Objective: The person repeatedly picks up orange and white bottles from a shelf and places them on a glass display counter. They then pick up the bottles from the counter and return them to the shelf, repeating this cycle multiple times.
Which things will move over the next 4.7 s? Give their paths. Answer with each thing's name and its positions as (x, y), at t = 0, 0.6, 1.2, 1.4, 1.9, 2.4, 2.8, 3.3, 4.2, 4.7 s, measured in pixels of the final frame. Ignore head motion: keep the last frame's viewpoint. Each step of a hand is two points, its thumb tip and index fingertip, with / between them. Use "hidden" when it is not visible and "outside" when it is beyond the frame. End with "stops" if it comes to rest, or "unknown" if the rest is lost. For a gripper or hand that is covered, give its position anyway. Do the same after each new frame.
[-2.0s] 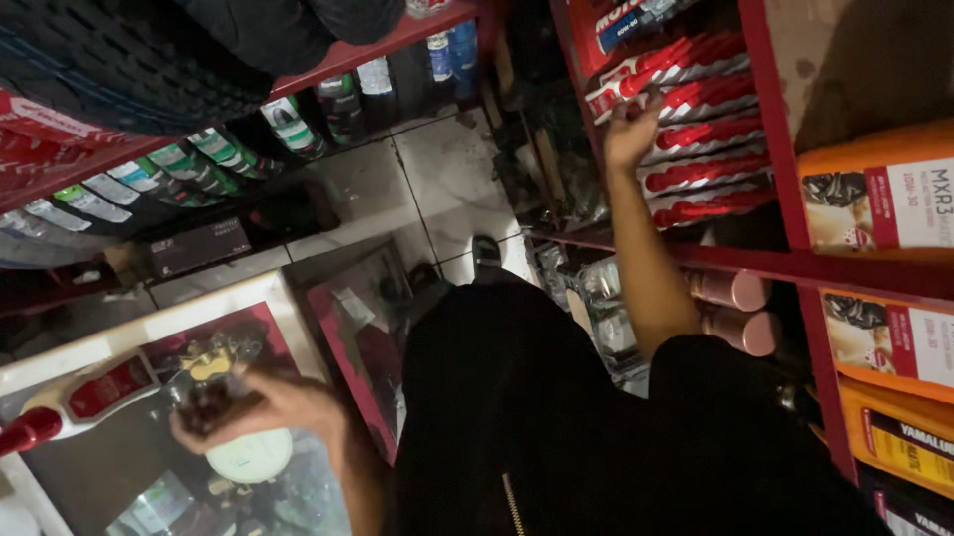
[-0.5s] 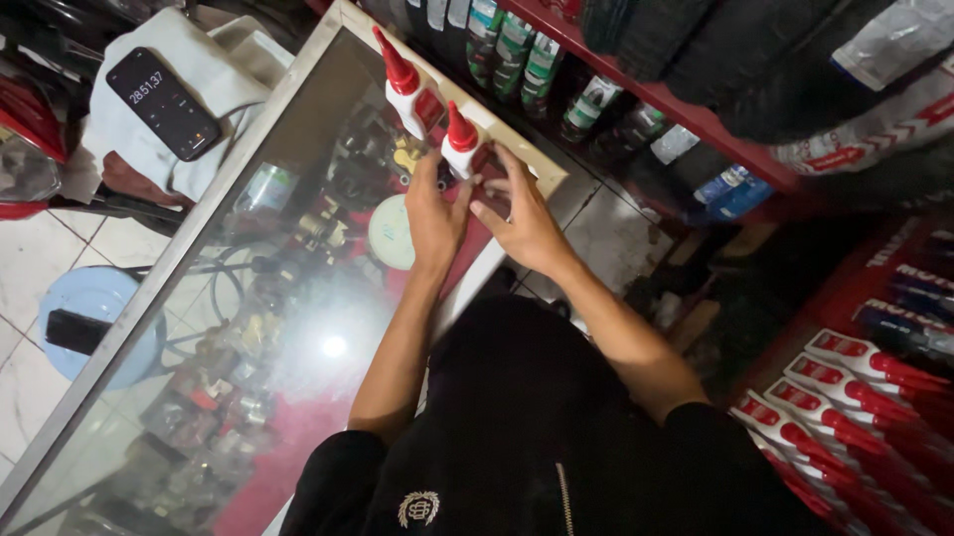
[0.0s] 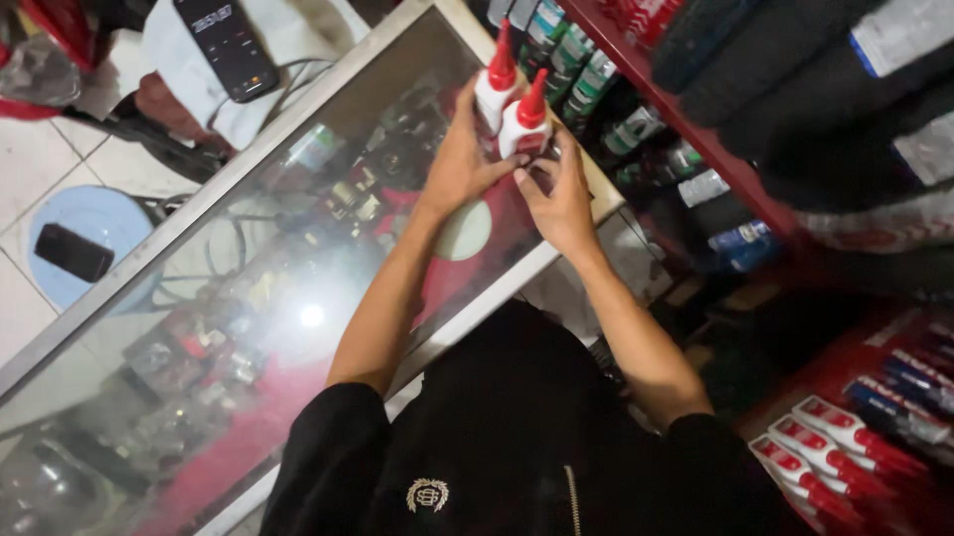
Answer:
white bottle with red nozzle: (496, 86) (499, 90) (601, 125) hidden hidden hidden hidden hidden hidden hidden
white bottle with red nozzle: (525, 125) (521, 121) (584, 139) hidden hidden hidden hidden hidden hidden hidden
white bottle with red nozzle: hidden hidden hidden hidden (790, 489) (790, 468) (771, 389) (828, 392) (810, 341) (802, 308)
white bottle with red nozzle: hidden hidden hidden hidden hidden (748, 499) (748, 499) (748, 499) (749, 487) (813, 421)
left hand: (525, 163)/(478, 73) (528, 156)/(482, 90) (749, 309)/(753, 260) (816, 376)/(856, 345) (774, 421)/(793, 426) (741, 419)/(788, 443) (752, 395)/(767, 395) (804, 397)/(833, 398) (794, 342)/(803, 337) (784, 313)/(801, 311)
right hand: (520, 172)/(551, 118) (618, 211)/(659, 179) (703, 370)/(727, 374) (705, 404)/(726, 415) (780, 481)/(788, 523) (775, 466)/(780, 473) (773, 429)/(778, 441) (693, 437)/(680, 465) (736, 465)/(713, 483) (799, 398)/(773, 426)

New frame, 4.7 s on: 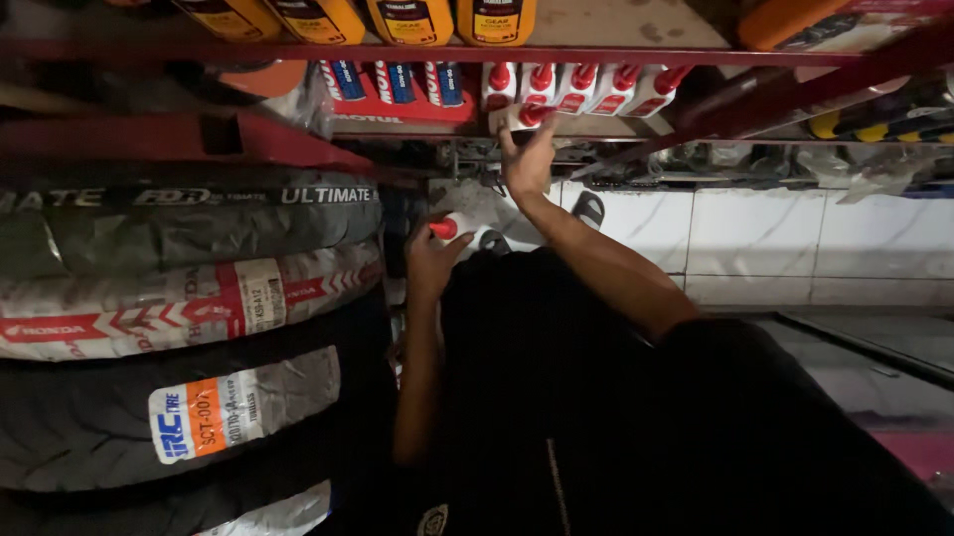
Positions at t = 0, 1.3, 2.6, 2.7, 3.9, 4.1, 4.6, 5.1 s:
white bottle with red nozzle: (452, 228) (512, 178) (533, 112) (533, 112) (543, 105) stops
white bottle with red nozzle: (525, 116) (497, 111) (497, 111) (497, 111) (508, 109) stops
left hand: (470, 236)/(450, 218) (527, 194)/(512, 164) (467, 50)/(491, 38) (469, 43)/(492, 35) (480, 44)/(495, 31) (468, 90)/(478, 75) (474, 108)/(478, 95) (508, 167)/(510, 150)
right hand: (504, 125)/(546, 116) (529, 200)/(524, 163) (606, 142)/(627, 125) (610, 143)/(626, 125) (547, 129)/(568, 103) (575, 141)/(594, 120) (594, 157)/(612, 136) (663, 166)/(669, 156)

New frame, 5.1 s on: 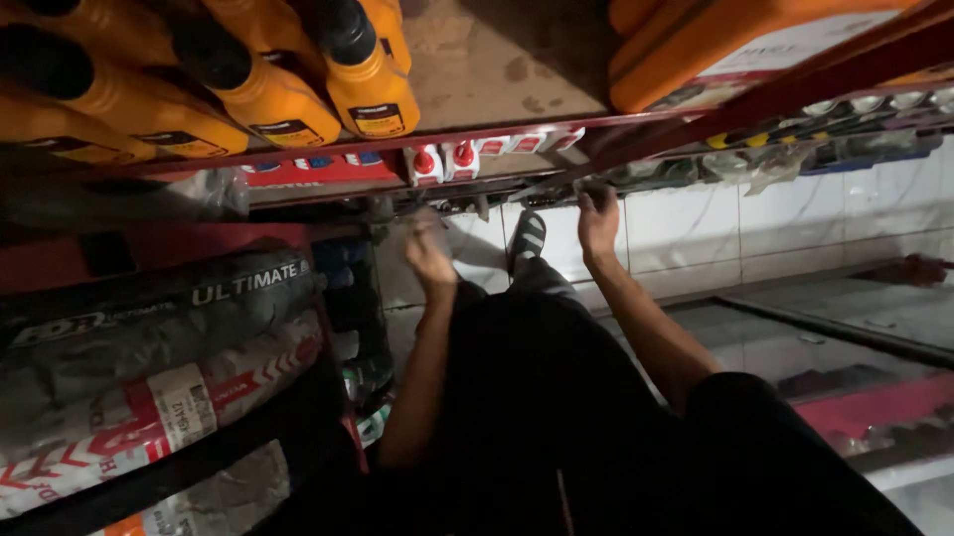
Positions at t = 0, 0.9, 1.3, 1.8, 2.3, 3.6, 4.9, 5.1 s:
left hand: (433, 217)/(433, 200) (533, 131)/(549, 116) (514, 133)/(514, 118) (514, 136)/(511, 125) (515, 260)/(503, 248) outside outside outside
right hand: (581, 192)/(585, 182) (564, 140)/(554, 138) (545, 164)/(534, 161) (544, 166)/(530, 166) (525, 234)/(518, 241) outside outside outside

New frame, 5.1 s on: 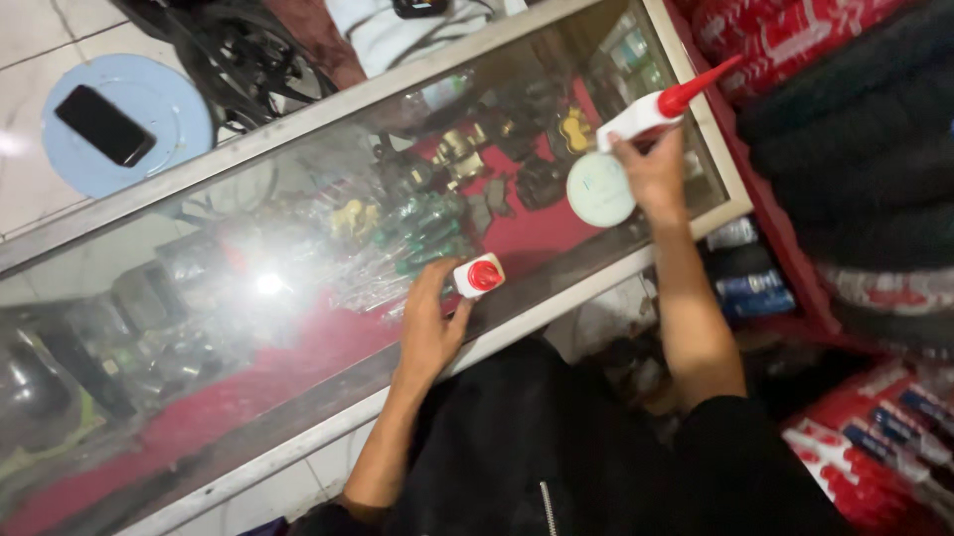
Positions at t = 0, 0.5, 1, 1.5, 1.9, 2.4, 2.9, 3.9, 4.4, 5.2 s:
white bottle with red nozzle: (648, 115) (650, 260) (574, 205) (603, 202) stops
white bottle with red nozzle: (479, 275) (511, 235) (526, 226) (559, 223) stops
white bottle with red nozzle: (794, 458) (794, 458) (794, 458) (794, 458) (794, 458) (794, 458) (804, 468) (804, 387) (814, 404) (790, 272)
left hand: (472, 296)/(459, 259) (507, 254)/(497, 226) (512, 248)/(498, 215) (597, 310)/(594, 306) (789, 378)/(787, 371) (862, 463)/(893, 465) (815, 422)/(823, 430) (815, 396)/(805, 397) (852, 414)/(844, 412) (771, 292)/(792, 254)
right hand: (611, 138)/(647, 107) (631, 277)/(647, 241) (567, 233)/(570, 187) (656, 328)/(665, 300) (709, 427)/(725, 425) (725, 444)/(729, 449) (827, 462)/(836, 488) (813, 449)/(806, 457) (783, 398)/(785, 402) (757, 291)/(774, 264)

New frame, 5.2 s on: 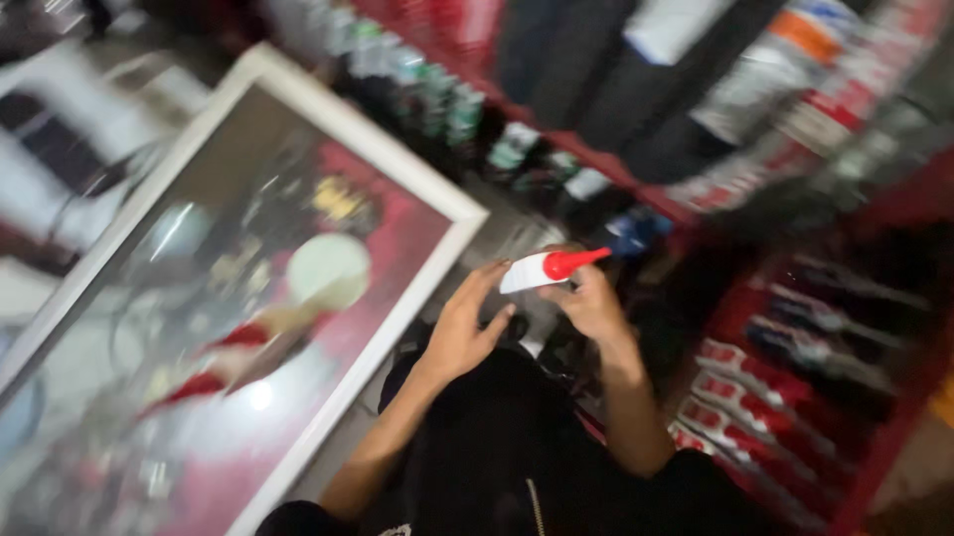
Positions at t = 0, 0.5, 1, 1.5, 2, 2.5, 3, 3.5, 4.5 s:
white bottle with red nozzle: (540, 270) (333, 266) (315, 276) stops
white bottle with red nozzle: (726, 360) (726, 360) (726, 360) (726, 360) (733, 371) (696, 362) (633, 304) (540, 285) (337, 201)
left hand: (507, 312)/(505, 269) (342, 405)/(340, 402) (424, 348)/(429, 344) (604, 265)/(607, 265) (760, 382)/(800, 368) (733, 375)/(737, 374) (682, 309)/(678, 301) (522, 315)/(520, 278) (284, 400)/(285, 388)
right hand: (534, 292)/(538, 259) (358, 280)/(335, 245) (501, 293)/(499, 265) (631, 363)/(643, 351) (633, 408)/(648, 406) (646, 397)/(659, 401) (630, 316)/(658, 305) (532, 302)/(533, 282) (360, 217)/(336, 189)

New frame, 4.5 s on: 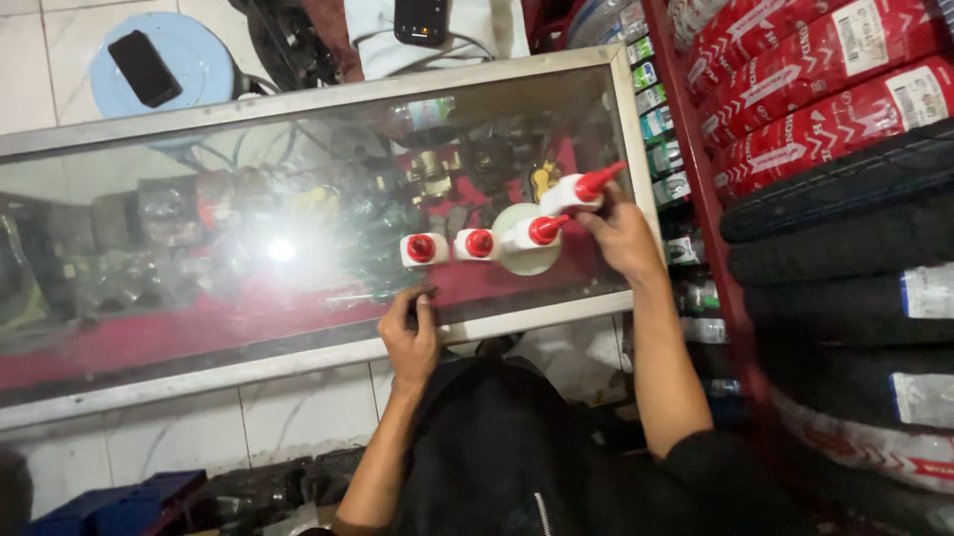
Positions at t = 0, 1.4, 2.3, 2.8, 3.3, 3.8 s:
white bottle with red nozzle: (575, 192) (540, 193) hidden hidden hidden hidden
white bottle with red nozzle: outside outside outside outside outside (696, 535)
left hand: (421, 297)/(428, 289) (568, 413)/(573, 413) outside outside outside outside
right hand: (579, 218)/(583, 183) (603, 453)/(609, 444) outside outside (661, 507)/(666, 520) (680, 509)/outside

